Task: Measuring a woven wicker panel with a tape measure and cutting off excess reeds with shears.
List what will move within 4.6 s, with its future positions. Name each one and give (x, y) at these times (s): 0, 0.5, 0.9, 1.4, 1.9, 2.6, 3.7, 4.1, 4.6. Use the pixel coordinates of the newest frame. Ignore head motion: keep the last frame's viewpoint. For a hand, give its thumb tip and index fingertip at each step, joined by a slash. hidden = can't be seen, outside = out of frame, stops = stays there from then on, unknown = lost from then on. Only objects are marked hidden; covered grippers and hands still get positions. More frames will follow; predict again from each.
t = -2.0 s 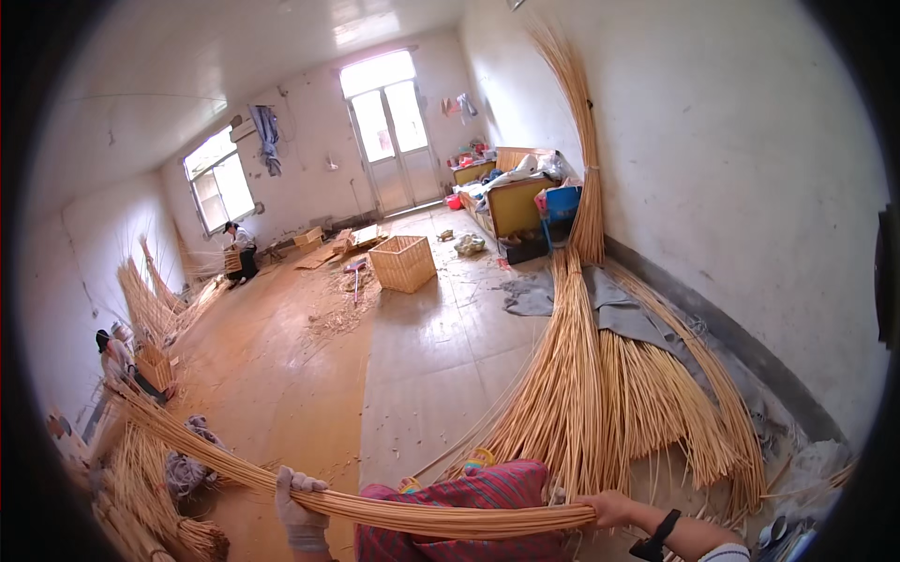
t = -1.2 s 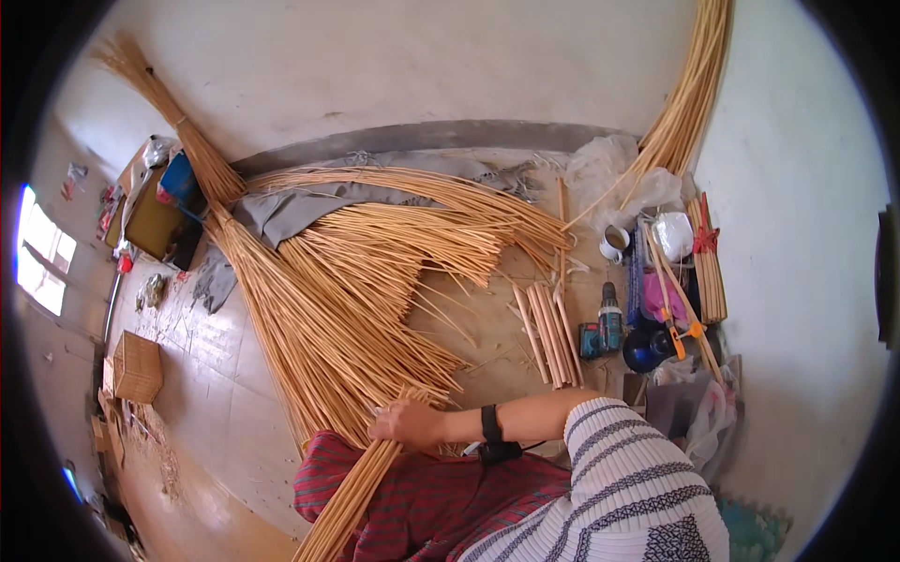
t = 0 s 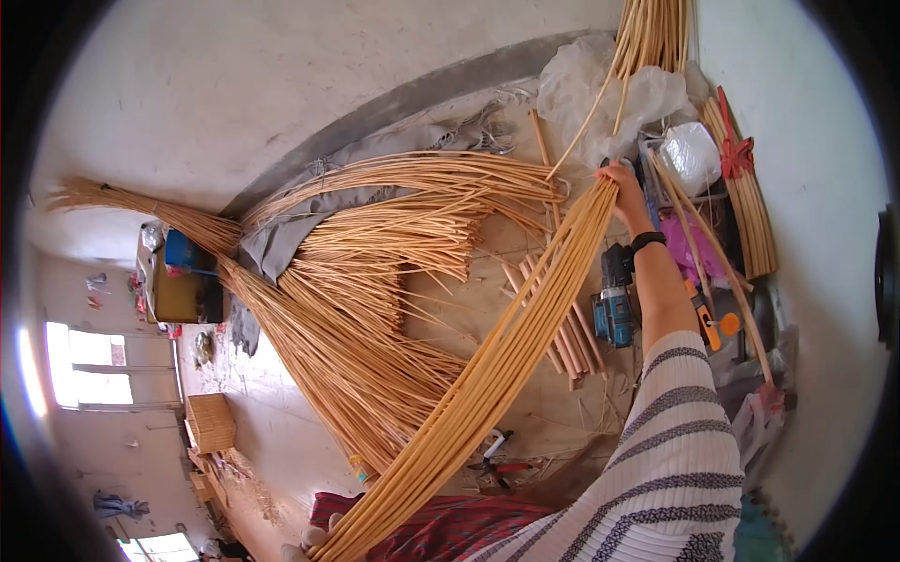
bundle of long reeds: (450, 429) (468, 420) (443, 394) (408, 392) (344, 202) (595, 20) (223, 389) (277, 404) (341, 388)
left hand: outside outside outside outside/(178, 488) (248, 194)/(239, 104) outside/(338, 549) outside outside outside
right hand: (598, 184)/(598, 172) (609, 191)/(611, 180) (603, 188)/(604, 179) (618, 176)/(621, 159) (583, 169)/(594, 141) (600, 107)/(607, 98) (292, 412)/(296, 405) (321, 429)/(326, 428) (381, 412)/(386, 402)

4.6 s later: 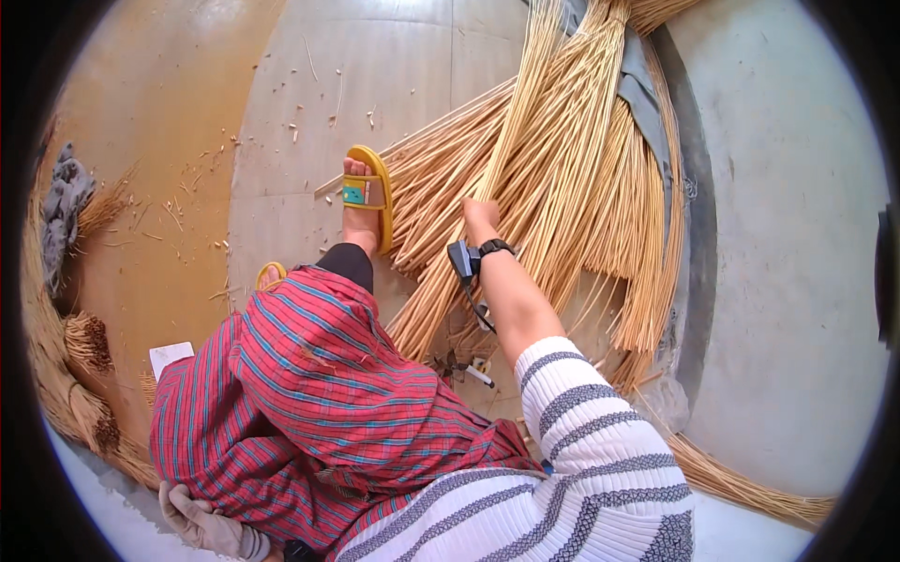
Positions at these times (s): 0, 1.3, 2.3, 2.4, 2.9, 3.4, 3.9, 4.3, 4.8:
white paper sheet: (172, 358) (172, 358) (152, 385) (137, 381) (115, 286) stops
large woven wicker panel: hidden (185, 440) (185, 440) (185, 440) (192, 420) (160, 472) (101, 315) (130, 249) (186, 263)
left hand: (172, 494)/(161, 482) (269, 432)/(270, 429) (200, 402)/(197, 401) (186, 402)/(185, 402) (227, 445)/(238, 442) (189, 509)/(190, 508) (96, 358)/(91, 340) (127, 257)/(112, 245) (169, 266)/(152, 253)

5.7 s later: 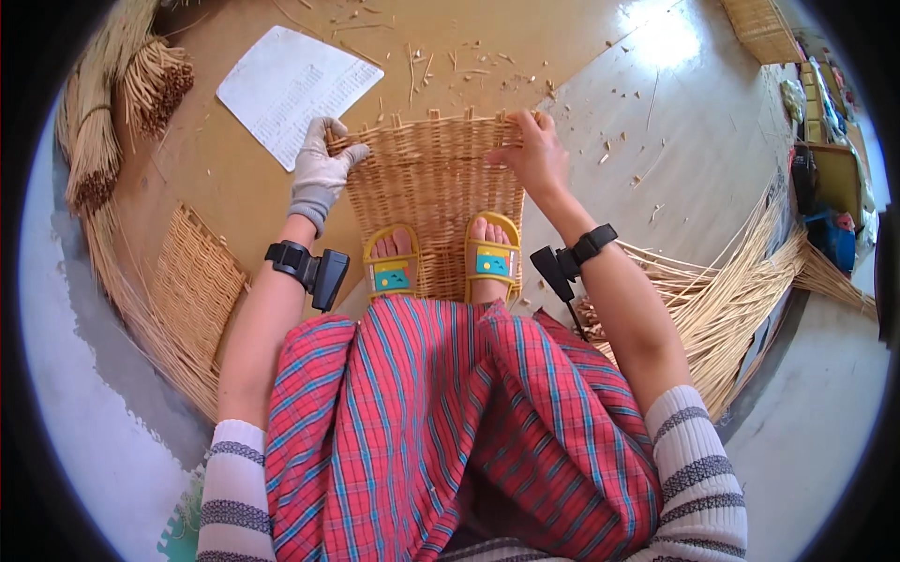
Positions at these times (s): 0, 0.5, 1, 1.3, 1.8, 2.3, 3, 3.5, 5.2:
large woven wicker panel: (433, 197) (435, 209) (494, 70) (453, 56) (423, 128) (455, 153) (451, 157) (447, 144) hidden
left hand: (364, 147)/(344, 133) (352, 150)/(329, 125) (332, 176)/(326, 173) (338, 147)/(350, 134) (326, 118)/(333, 93) (373, 113)/(377, 96) (351, 129)/(354, 103) (340, 178)/(327, 143) unknown
right hand: (492, 153)/(512, 118) (498, 155)/(518, 116) (600, 107)/(613, 104) (541, 146)/(541, 146) (564, 126)/(571, 111) (544, 102)/(537, 94) (531, 108)/(530, 94) (569, 126)/(562, 115) unknown

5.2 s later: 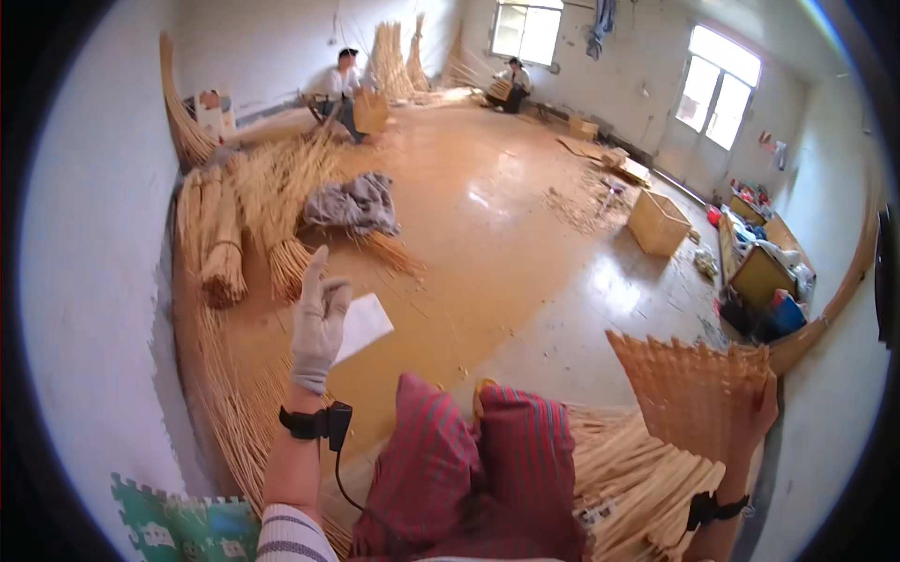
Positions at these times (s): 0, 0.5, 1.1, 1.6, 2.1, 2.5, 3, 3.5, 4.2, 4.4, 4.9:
large woven wicker panel: (696, 393) (598, 464) (521, 430) (498, 443) (486, 438) (488, 444) (483, 440) (485, 430) (494, 440) (480, 447) (477, 446)
left hand: (340, 286)/(338, 262) (444, 484)/(476, 440) (409, 463)/(406, 436) (396, 477)/(384, 444) (380, 468)/(370, 437) (403, 485)/(373, 438) (415, 488)/(383, 442) (427, 509)/(380, 448) (429, 517)/(378, 461) (401, 467)/(377, 427) (426, 450)/(389, 419)
right hand: (746, 388)/(753, 373) (639, 391)/(641, 373) (595, 396)/(607, 364) (607, 448)/(591, 459) (592, 434)/(573, 438) (588, 429)/(562, 439) (601, 407)/(613, 391) (407, 469)/(387, 429) (410, 461)/(395, 435) (448, 414)/(435, 380) (406, 429)/(395, 400)

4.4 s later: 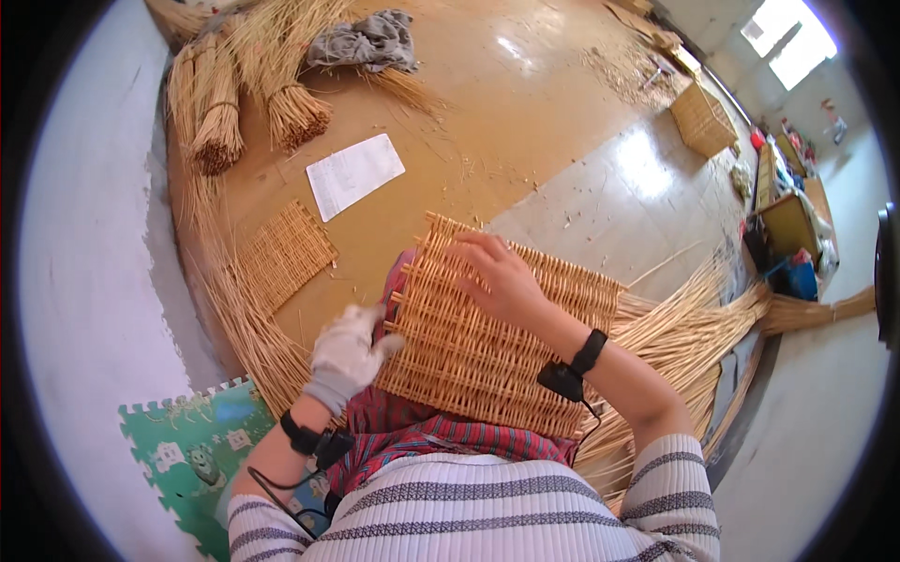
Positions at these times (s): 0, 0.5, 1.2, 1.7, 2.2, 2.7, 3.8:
large woven wicker panel: (492, 330) (488, 327) (488, 322) (482, 330) (474, 324) (508, 333) (513, 336)
left hand: (402, 347)/(379, 296) (431, 325)/(393, 286) (424, 318)/(390, 282) (397, 255)/(388, 234) (378, 282)/(367, 240) (547, 381)/(586, 358) (557, 369)/(583, 370)
right hand: (460, 287)/(449, 246) (411, 300)/(401, 264) (405, 280)/(396, 247) (612, 348)/(619, 337) (589, 347)/(580, 335) (550, 389)/(557, 378) (568, 402)/(571, 396)

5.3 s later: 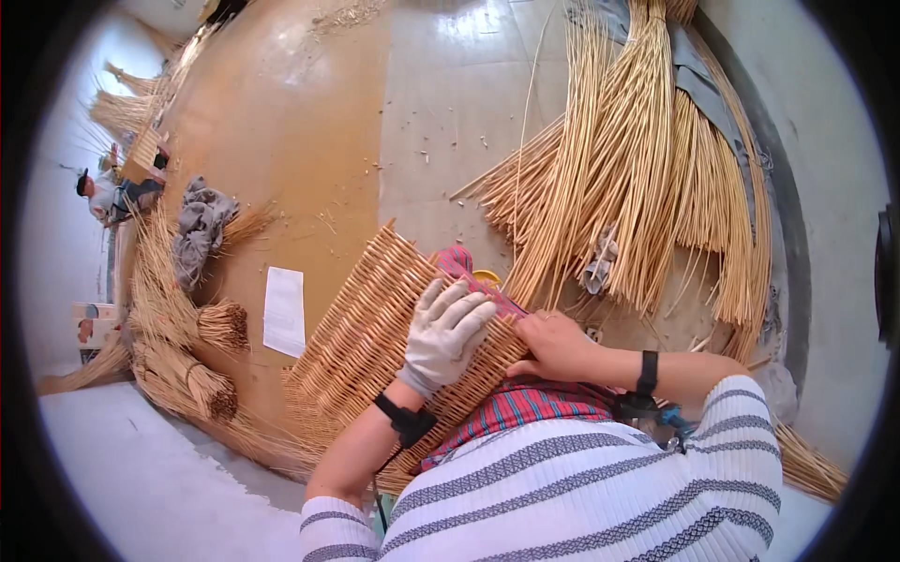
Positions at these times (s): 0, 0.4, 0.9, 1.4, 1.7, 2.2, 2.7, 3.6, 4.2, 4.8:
large woven wicker panel: (401, 351) (406, 352) (407, 347) (419, 349) (403, 343) (401, 355) (406, 341) (414, 348) stops
tape measure: hidden hidden hidden hidden hidden hidden hidden (438, 380) (376, 293) (378, 289)
left hand: (475, 324)/(486, 305) (450, 283)/(452, 253) (449, 281)/(446, 262) (453, 354)/(445, 315) (458, 427)/(444, 395) (457, 426)/(447, 399) (465, 421)/(458, 394) (424, 386)/(423, 375) (301, 351)/(312, 356) (302, 355)/(307, 357)
right hand: (509, 366)/(520, 327) (458, 330)/(476, 278) (458, 330)/(484, 292) (542, 270)/(541, 259) (580, 333)/(578, 330) (575, 331)/(574, 328) (572, 333)/(584, 327) (445, 393)/(390, 361) (455, 228)/(466, 214) (456, 224)/(466, 211)

